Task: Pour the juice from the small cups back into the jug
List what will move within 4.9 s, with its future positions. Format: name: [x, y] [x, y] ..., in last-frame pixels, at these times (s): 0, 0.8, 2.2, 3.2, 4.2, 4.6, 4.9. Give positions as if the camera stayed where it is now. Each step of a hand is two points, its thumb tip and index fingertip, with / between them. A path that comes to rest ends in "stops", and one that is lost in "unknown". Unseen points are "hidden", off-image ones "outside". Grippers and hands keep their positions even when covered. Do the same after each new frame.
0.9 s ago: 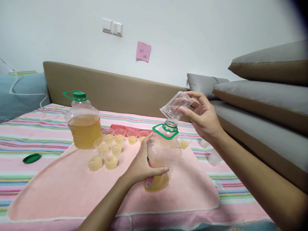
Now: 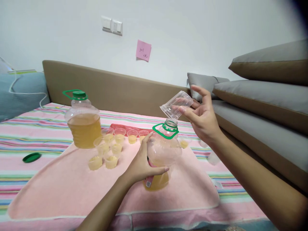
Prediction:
open plastic jug with green handle: [162, 157] [162, 156] [162, 156] [162, 155] [137, 161] [129, 161] [133, 161]
small clear plastic cup: [177, 106] [184, 107] [228, 144] [221, 150] [226, 149] stops
small clear plastic cup: hidden hidden hidden hidden [155, 139] [147, 143] [147, 143]
left hand: [167, 169]/[151, 133] [167, 168]/[152, 134] [165, 164]/[148, 133] [166, 165]/[148, 132] [140, 172]/[124, 140] [132, 172]/[113, 139] [136, 171]/[118, 139]
right hand: [178, 109]/[186, 92] [182, 110]/[188, 90] [220, 145]/[232, 139] [218, 146]/[231, 139] [149, 152]/[154, 141] [141, 148]/[148, 139] [141, 148]/[147, 139]

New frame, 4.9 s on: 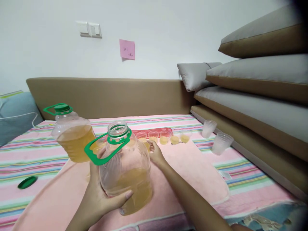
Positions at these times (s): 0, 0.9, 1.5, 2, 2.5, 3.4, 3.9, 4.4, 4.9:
open plastic jug with green handle: [127, 171] [153, 159] [166, 155] stops
small clear plastic cup: [146, 146] [182, 135] [196, 114] [185, 117] [185, 117] [184, 114] [184, 113] stops
left hand: [131, 183]/[108, 150] [158, 170]/[137, 141] [171, 167]/[152, 134] stops
right hand: [140, 152]/[146, 141] [182, 134]/[183, 125] [196, 111]/[194, 104] [182, 117]/[182, 107] [181, 119]/[182, 108] [180, 122]/[182, 106] stops

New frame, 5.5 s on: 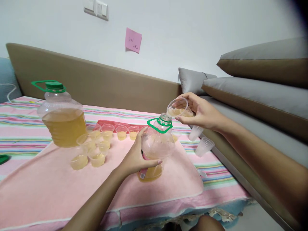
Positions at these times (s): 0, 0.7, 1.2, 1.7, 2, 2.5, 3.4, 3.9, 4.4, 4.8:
small clear plastic cup: [180, 110] [179, 109] [179, 108] [180, 107] [178, 106] [177, 105] [175, 104] [175, 103] stops
right hand: [175, 120]/[177, 104] [175, 120]/[176, 104] [176, 121]/[172, 104] [175, 121]/[170, 104] [176, 121]/[168, 105] [175, 120]/[165, 104] [176, 117]/[161, 102] [173, 114]/[165, 100] [177, 111]/[174, 96] [177, 108]/[173, 89]

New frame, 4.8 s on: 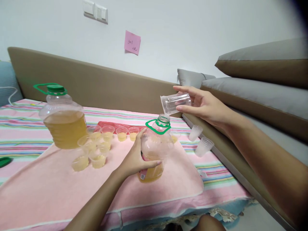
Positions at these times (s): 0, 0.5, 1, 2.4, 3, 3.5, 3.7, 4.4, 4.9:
small clear plastic cup: [176, 103] [176, 102] [172, 102] [169, 102] stops
right hand: [175, 110]/[172, 91] [176, 109]/[181, 92] [174, 108]/[170, 85] [172, 106]/[183, 81] [175, 105]/[183, 86] [174, 106]/[183, 92] [174, 107]/[183, 92] [173, 106]/[181, 94] [173, 104]/[175, 89]

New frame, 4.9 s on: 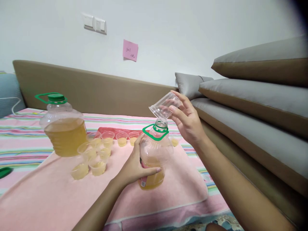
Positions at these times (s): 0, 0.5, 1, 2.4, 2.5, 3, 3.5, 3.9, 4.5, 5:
small clear plastic cup: [165, 106] [164, 106] [162, 106] [164, 106] [167, 107] [170, 114] [214, 130] [225, 136] [214, 137] [210, 138]
left hand: [160, 169]/[143, 134] [160, 169]/[142, 134] [160, 168]/[143, 134] [160, 168]/[143, 134] [160, 168]/[143, 134] [160, 168]/[144, 135] [157, 165]/[142, 136] [154, 162]/[141, 139] stops
right hand: [169, 108]/[172, 93] [169, 107]/[174, 93] [165, 109]/[174, 94] [170, 107]/[179, 99] [171, 107]/[182, 98] [178, 117]/[180, 112] [214, 131]/[220, 130] [221, 137]/[226, 136] [212, 139]/[218, 139] [208, 140]/[216, 140]

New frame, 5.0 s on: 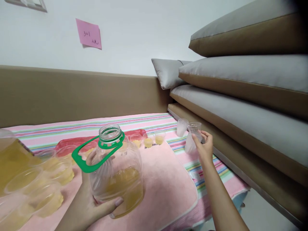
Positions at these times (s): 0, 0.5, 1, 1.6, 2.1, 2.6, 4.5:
small clear plastic cup: [194, 131] [194, 132] [194, 133] [193, 134] [194, 136] [193, 139] [198, 150]
right hand: [192, 135]/[201, 132] [192, 135]/[200, 132] [195, 130]/[208, 126] [187, 125]/[201, 118] [190, 131]/[205, 123] [192, 135]/[207, 127] [180, 137]/[169, 143]

